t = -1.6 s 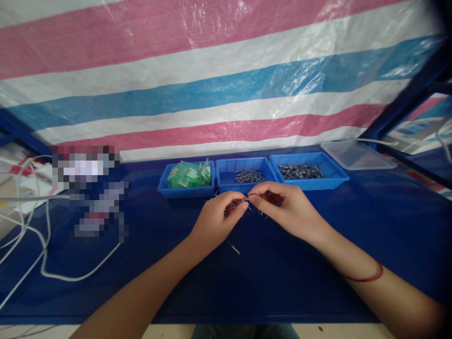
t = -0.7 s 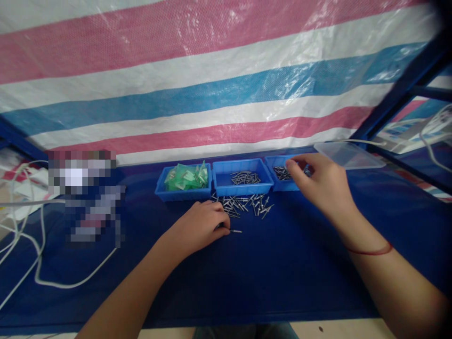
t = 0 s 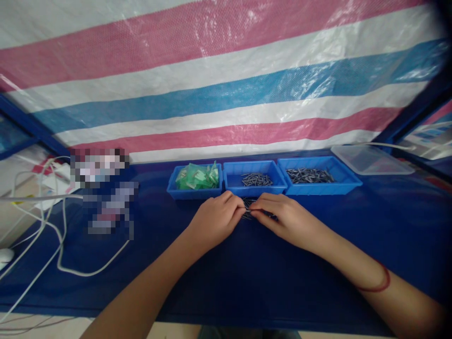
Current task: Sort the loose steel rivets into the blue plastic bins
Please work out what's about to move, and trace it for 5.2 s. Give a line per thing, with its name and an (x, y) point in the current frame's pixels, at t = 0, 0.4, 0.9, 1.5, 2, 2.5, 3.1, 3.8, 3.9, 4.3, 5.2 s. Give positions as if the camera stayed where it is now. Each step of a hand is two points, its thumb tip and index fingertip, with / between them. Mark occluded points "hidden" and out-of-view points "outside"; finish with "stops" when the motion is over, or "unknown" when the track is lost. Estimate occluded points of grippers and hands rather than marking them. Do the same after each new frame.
steel rivet: (248, 209) (253, 199) (253, 199) (260, 199) (340, 151) hidden hidden hidden hidden hidden hidden
steel rivet: hidden hidden hidden hidden hidden (250, 202) (254, 203) (254, 202) (269, 182) hidden hidden
left hand: (246, 210)/(243, 211) (250, 202)/(249, 202) (247, 200)/(247, 201) (252, 209)/(253, 211) (235, 221)/(229, 221) (246, 207)/(245, 212) (256, 209)/(258, 218) (256, 212)/(251, 207) (254, 214)/(250, 207) (245, 221)/(247, 218) (247, 217)/(247, 215)
right hand: (255, 213)/(251, 217) (259, 203)/(254, 206) (258, 204)/(254, 207) (269, 196)/(269, 200) (347, 153)/(344, 152) (262, 204)/(258, 203) (257, 205)/(256, 207) (268, 202)/(265, 205) (283, 188)/(280, 189) (304, 168)/(304, 171) (253, 215)/(252, 220)

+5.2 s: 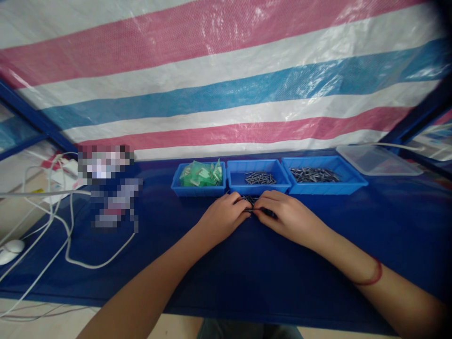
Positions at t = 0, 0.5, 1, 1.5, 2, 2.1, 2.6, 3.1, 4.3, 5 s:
steel rivet: (251, 210) (257, 200) (259, 200) (289, 164) hidden hidden hidden hidden hidden hidden
steel rivet: hidden hidden hidden hidden hidden hidden (249, 211) (256, 199) hidden hidden
left hand: (251, 214)/(251, 212) (258, 206)/(260, 206) (263, 208)/(257, 206) (253, 210)/(249, 206) (247, 219)/(236, 219) (245, 216)/(237, 218) (246, 214)/(239, 216) (256, 206)/(254, 209) (236, 220)/(230, 212) (256, 206)/(255, 209)
right hand: (257, 212)/(256, 216) (261, 202)/(260, 203) (264, 200)/(262, 201) (298, 171)/(296, 176) (278, 186)/(278, 192) (268, 196)/(269, 204) (258, 209)/(259, 214) (260, 199)/(262, 199) (307, 165)/(307, 166) (263, 199)/(264, 205)

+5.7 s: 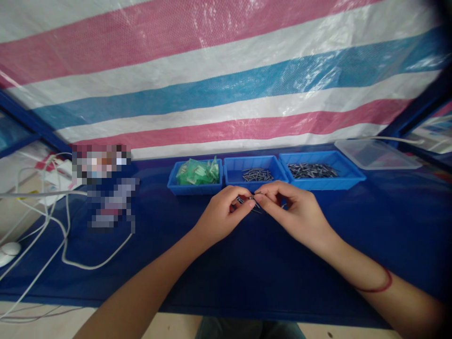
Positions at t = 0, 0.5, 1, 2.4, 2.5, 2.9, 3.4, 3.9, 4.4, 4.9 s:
steel rivet: (253, 196) (253, 186) hidden hidden hidden hidden hidden hidden hidden hidden
steel rivet: hidden hidden hidden (252, 200) (252, 198) (246, 197) (298, 156) hidden hidden hidden
steel rivet: hidden hidden hidden (262, 227) (262, 227) (262, 227) (262, 227) (262, 227) (263, 231) (247, 203)
left hand: (254, 203)/(252, 202) (249, 202)/(246, 198) (234, 204)/(234, 204) (254, 208)/(253, 208) (255, 209)/(253, 209) (250, 202)/(246, 201) (264, 230)/(264, 206) (255, 220)/(254, 220) (269, 234)/(264, 228) (253, 205)/(253, 204)
right hand: (259, 198)/(268, 208) (265, 193)/(261, 193) (308, 160)/(307, 163) (257, 201)/(255, 204) (256, 202)/(255, 205) (258, 201)/(254, 202) (308, 165)/(308, 168) (294, 171)/(292, 169) (276, 187)/(274, 189) (258, 203)/(257, 209)

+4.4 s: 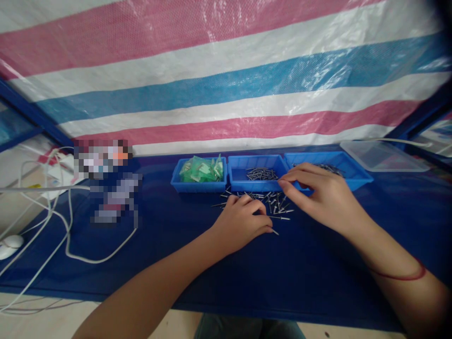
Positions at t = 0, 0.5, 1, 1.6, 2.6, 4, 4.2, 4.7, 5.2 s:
steel rivet: (273, 230) (258, 200) (260, 196) (260, 195) hidden hidden hidden hidden hidden
steel rivet: hidden hidden hidden hidden hidden (260, 190) (263, 192) (262, 191) (298, 156)
left hand: (275, 233)/(269, 227) (259, 203)/(259, 203) (257, 196)/(257, 193) (257, 196)/(258, 193) (251, 208)/(249, 210) (259, 194)/(256, 193) (262, 197)/(258, 197) (262, 198)/(262, 195) (253, 200)/(253, 195)
right hand: (284, 185)/(281, 188) (266, 201)/(264, 208) (263, 202)/(261, 205) (262, 201)/(259, 202) (337, 154)/(334, 158) (267, 192)/(267, 190) (267, 191)/(266, 190) (266, 192)/(265, 192) (307, 163)/(304, 166)

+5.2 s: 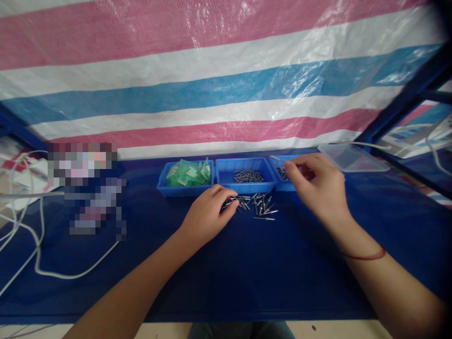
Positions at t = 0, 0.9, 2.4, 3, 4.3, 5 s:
steel rivet: hidden (223, 204) (239, 198) (287, 157) hidden hidden
left hand: (238, 203)/(239, 199) (220, 206)/(219, 210) (245, 204)/(241, 202) (237, 211)/(234, 202) (244, 205)/(246, 208) (242, 203)/(238, 201)
right hand: (286, 167)/(284, 170) (250, 201)/(248, 206) (248, 202)/(245, 202) (290, 164)/(289, 166) (248, 200)/(246, 205) (247, 203)/(244, 205)

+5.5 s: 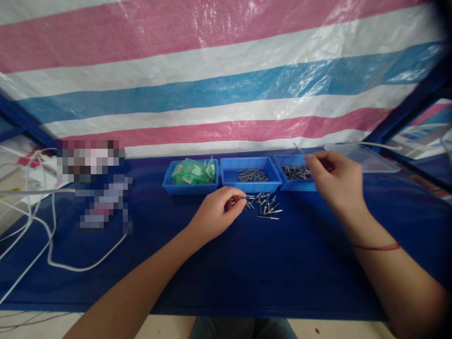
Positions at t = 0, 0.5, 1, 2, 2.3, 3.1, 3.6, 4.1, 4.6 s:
steel rivet: (269, 218) (269, 218) (265, 223) (245, 201) (245, 198) (249, 193) hidden hidden hidden
left hand: (245, 202)/(247, 199) (259, 220)/(260, 215) (257, 216)/(251, 217) (249, 200)/(249, 194) (248, 198)/(249, 198) (246, 197)/(247, 196) (242, 208)/(246, 200) (235, 203)/(236, 199) (238, 204)/(236, 204)
right hand: (306, 158)/(305, 163) (289, 168)/(288, 172) (265, 194)/(264, 199) (256, 207)/(253, 210) (253, 206)/(250, 208) (257, 197)/(258, 196) (296, 166)/(298, 169) (275, 180)/(271, 182) (256, 199)/(254, 203)

